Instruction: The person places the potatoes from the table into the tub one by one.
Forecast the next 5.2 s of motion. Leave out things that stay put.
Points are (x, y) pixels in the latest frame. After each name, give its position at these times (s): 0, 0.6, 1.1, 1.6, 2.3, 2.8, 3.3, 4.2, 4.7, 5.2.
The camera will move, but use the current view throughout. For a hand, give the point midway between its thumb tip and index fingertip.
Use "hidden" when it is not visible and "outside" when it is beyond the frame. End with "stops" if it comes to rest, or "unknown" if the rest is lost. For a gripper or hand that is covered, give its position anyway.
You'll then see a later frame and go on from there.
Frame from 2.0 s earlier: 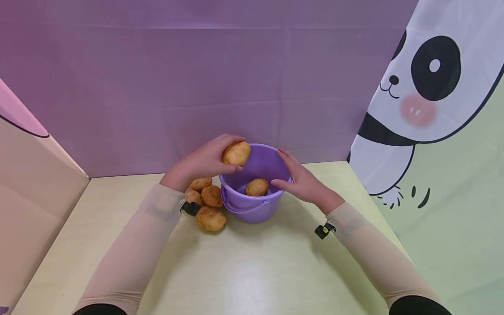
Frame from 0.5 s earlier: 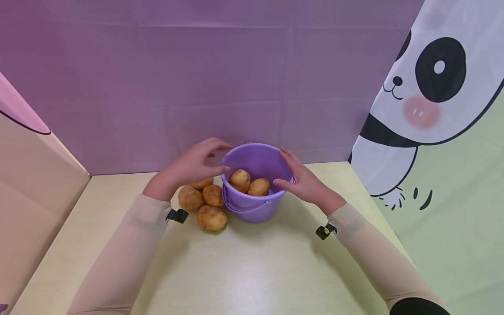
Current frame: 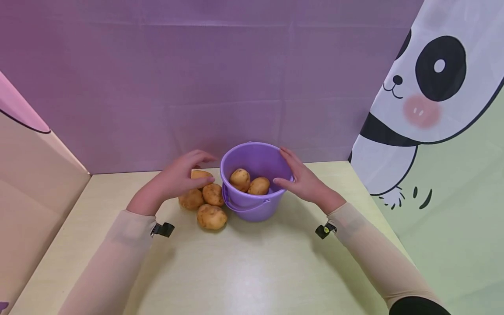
left hand: (210, 171) (204, 192) (205, 209) (208, 214) (210, 216) (210, 219) (211, 220) (212, 221) (211, 218) (207, 212)

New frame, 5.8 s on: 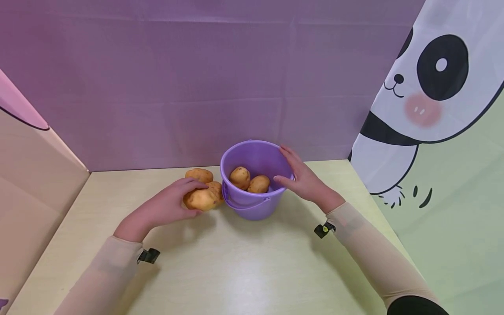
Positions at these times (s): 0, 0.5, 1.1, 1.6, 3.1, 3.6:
large oval yellow-brown potato: (201, 199) (194, 188) (201, 175) (216, 164) (250, 163) (252, 164)
left hand: (199, 200) (196, 189) (202, 176) (215, 167) (248, 166) (249, 167)

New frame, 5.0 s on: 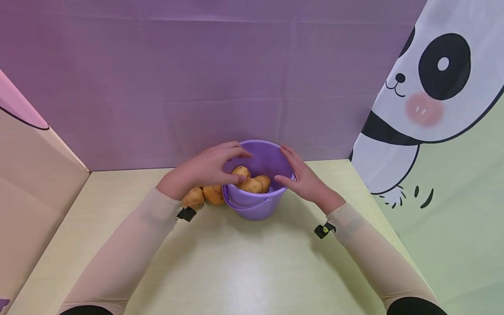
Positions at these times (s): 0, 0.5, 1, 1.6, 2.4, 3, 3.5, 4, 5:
left hand: (242, 169) (215, 175) (195, 184) (185, 193) (184, 191) (187, 190) (190, 192) (190, 191) (187, 186)

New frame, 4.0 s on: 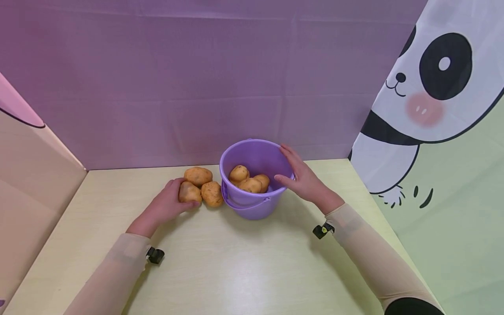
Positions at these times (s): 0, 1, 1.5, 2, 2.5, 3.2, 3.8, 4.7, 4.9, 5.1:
large lumpy yellow-brown potato: (190, 194) (187, 190) (188, 186) (190, 181) (191, 174) (199, 162) (214, 154) (240, 147) (244, 148) (247, 147)
left hand: (189, 190) (185, 185) (187, 181) (189, 177) (190, 171) (199, 159) (213, 152) (238, 145) (241, 145) (244, 147)

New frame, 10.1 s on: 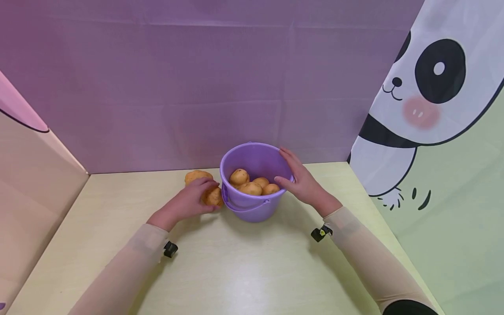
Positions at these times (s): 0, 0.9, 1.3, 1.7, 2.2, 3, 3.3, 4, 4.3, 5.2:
small round brown potato: (213, 197) (212, 197) (212, 198) (210, 198) (205, 194) (198, 186) (196, 182) (194, 171) (196, 163) (219, 153)
left hand: (212, 196) (212, 198) (211, 197) (207, 196) (203, 192) (197, 184) (194, 180) (191, 169) (194, 162) (216, 153)

